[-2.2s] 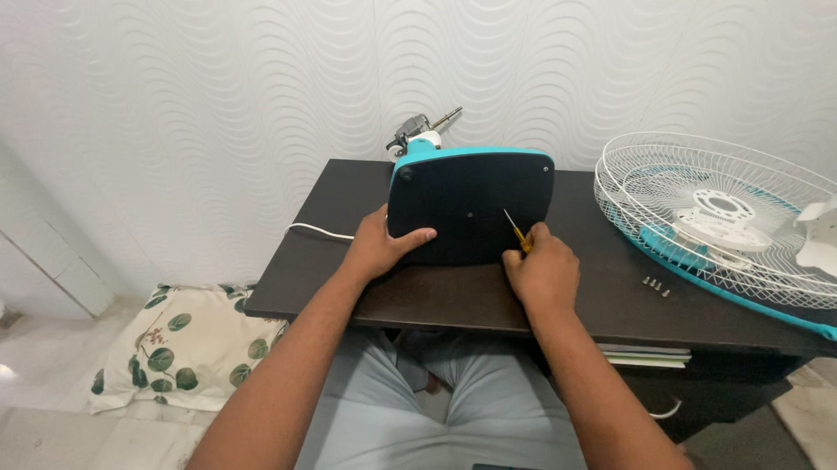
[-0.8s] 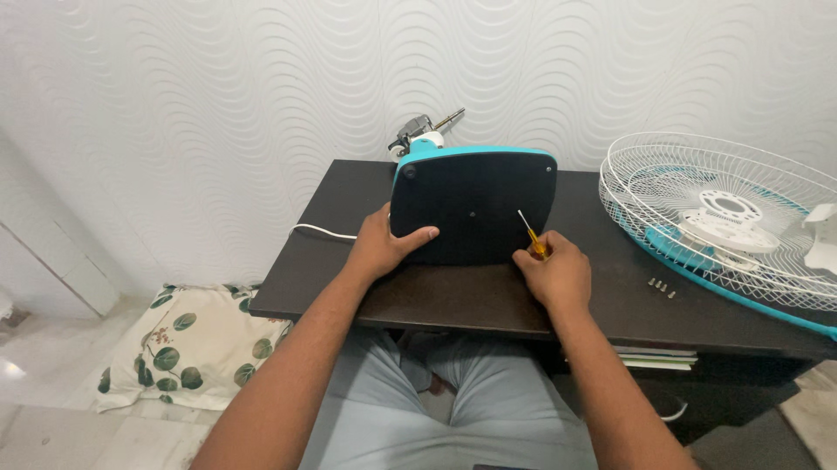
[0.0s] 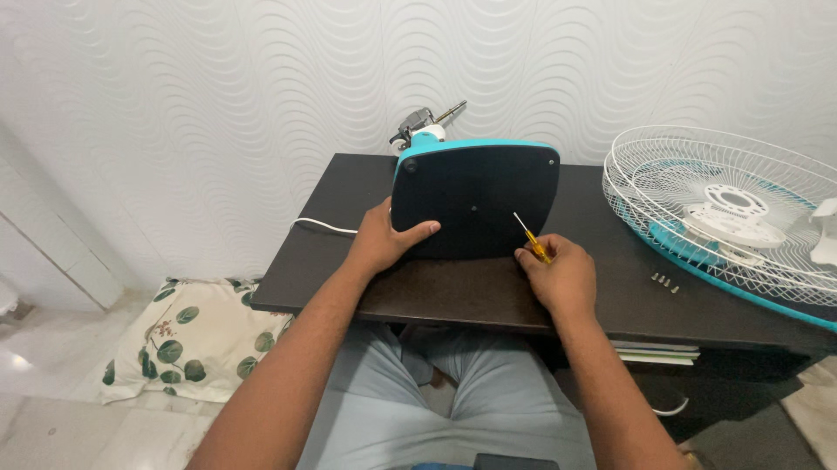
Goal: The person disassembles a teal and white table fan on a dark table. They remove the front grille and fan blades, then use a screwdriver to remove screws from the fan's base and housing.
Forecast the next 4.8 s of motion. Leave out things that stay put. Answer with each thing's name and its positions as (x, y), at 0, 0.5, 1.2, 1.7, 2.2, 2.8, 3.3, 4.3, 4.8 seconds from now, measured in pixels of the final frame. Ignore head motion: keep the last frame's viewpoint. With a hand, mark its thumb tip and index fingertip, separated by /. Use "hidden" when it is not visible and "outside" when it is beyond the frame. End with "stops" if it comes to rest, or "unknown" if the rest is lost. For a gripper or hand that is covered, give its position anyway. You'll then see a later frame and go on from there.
yellow-handled screwdriver: (534, 242) (535, 242) (534, 241) (525, 245) (526, 243) (538, 238) (549, 233) (541, 234) (541, 236)
right hand: (519, 251)/(531, 255) (526, 245)/(533, 249) (527, 248)/(533, 247) (521, 255)/(529, 248) (534, 256)/(536, 247) (535, 249)/(542, 244) (542, 239)/(545, 244) (536, 246)/(543, 241) (537, 250)/(540, 244)

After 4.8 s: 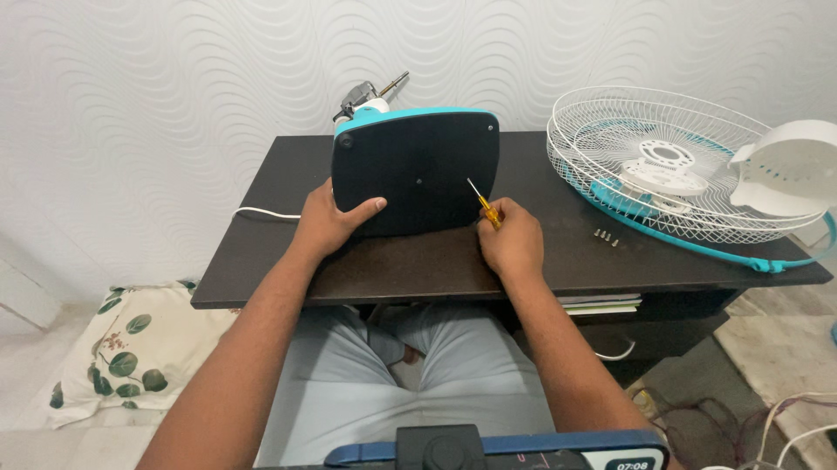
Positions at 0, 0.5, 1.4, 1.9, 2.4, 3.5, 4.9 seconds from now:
yellow-handled screwdriver: (488, 208) (495, 204) (572, 214) (635, 219) (629, 227) (414, 218) (388, 281)
black rubber foot with screw: hidden (479, 226) (553, 230) hidden hidden (627, 253) (627, 253)
right hand: (485, 222)/(487, 215) (492, 217)/(500, 208) (561, 231)/(578, 218) (634, 243)/(650, 214) (637, 246)/(644, 229) (414, 235)/(416, 227) (382, 259)/(376, 269)

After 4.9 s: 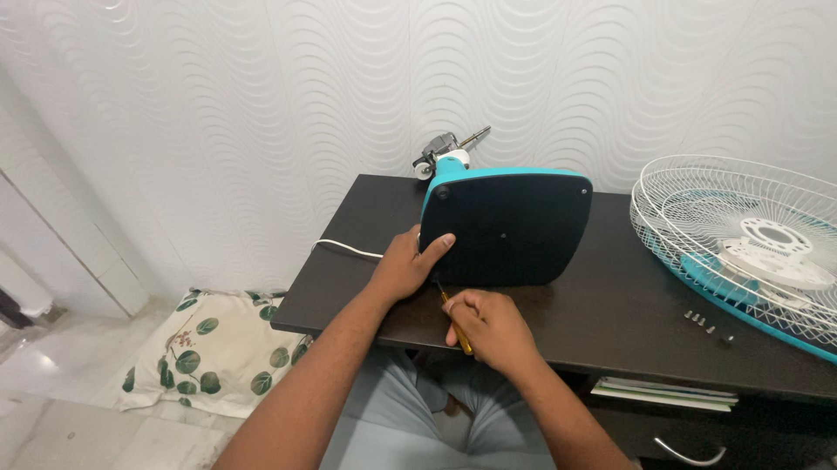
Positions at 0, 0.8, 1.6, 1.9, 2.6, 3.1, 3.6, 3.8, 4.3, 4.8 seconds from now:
yellow-handled screwdriver: (456, 328) (462, 324) (463, 324) (462, 328) (461, 325) (460, 325) (461, 325) (461, 325) (456, 324) (446, 302)

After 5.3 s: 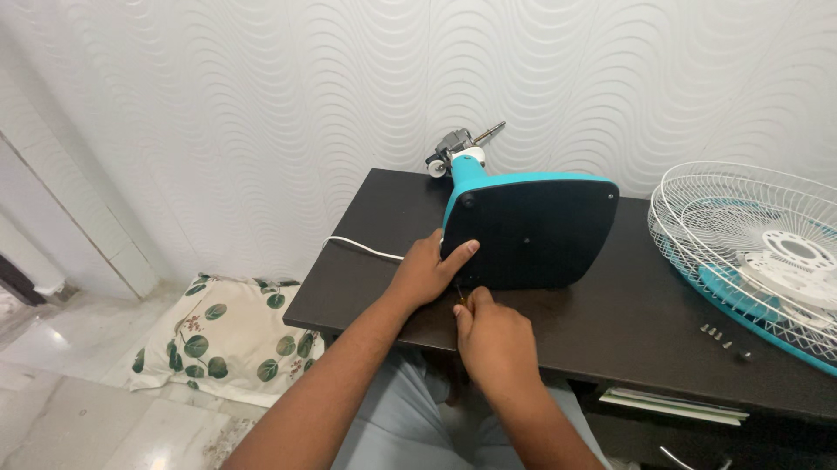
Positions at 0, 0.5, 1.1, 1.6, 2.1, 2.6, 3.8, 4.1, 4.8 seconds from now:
yellow-handled screwdriver: (466, 303) (466, 302) (466, 300) (470, 305) (473, 301) (468, 307) (481, 328) stops
right hand: (458, 306)/(471, 313) (461, 308)/(472, 320) (462, 310)/(472, 305) (467, 310)/(475, 311) (481, 305)/(488, 312) (466, 313)/(472, 311) (464, 304)/(473, 319) (462, 316)/(475, 309) (469, 312)/(478, 316)

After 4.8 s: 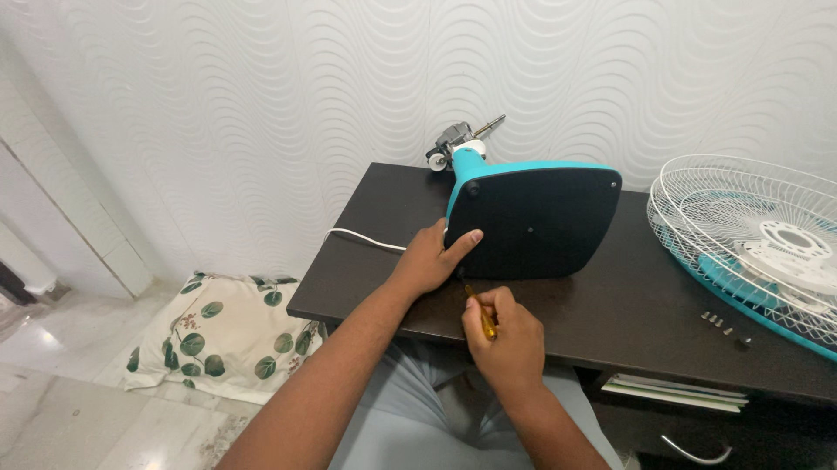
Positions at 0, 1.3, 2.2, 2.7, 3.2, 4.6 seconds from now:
yellow-handled screwdriver: (483, 315) (477, 316) (477, 317) (479, 316) (473, 314) (492, 274)
right hand: (470, 302)/(479, 307) (465, 305)/(475, 301) (468, 316)/(464, 297) (466, 304)/(475, 304) (453, 308)/(479, 286) (476, 277)/(486, 269)

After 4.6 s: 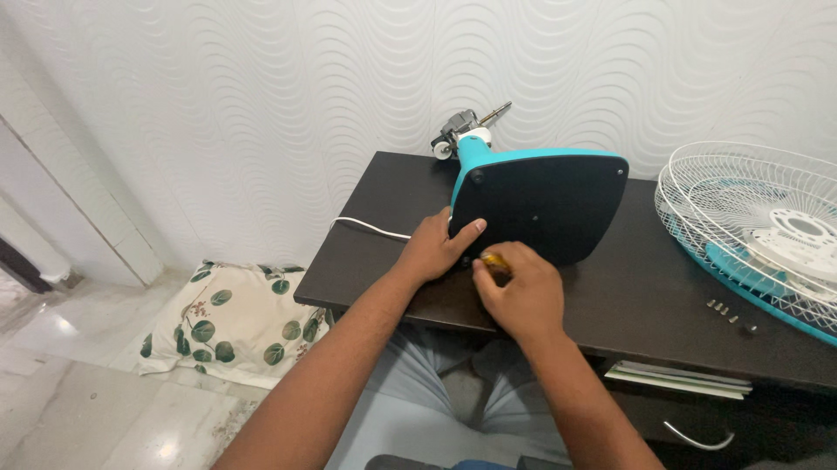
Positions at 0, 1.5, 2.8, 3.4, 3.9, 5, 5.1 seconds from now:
yellow-handled screwdriver: (494, 262) (471, 263) (536, 260) (570, 265) (756, 324) (739, 296) (729, 282)
black rubber foot with screw: (467, 261) hidden (517, 267) (547, 270) (729, 306) hidden hidden
right hand: (478, 265)/(489, 257) (466, 267)/(487, 270) (522, 265)/(514, 260) (549, 264)/(543, 258) (727, 316)/(731, 306) (727, 306)/(735, 292) (723, 293)/(730, 277)

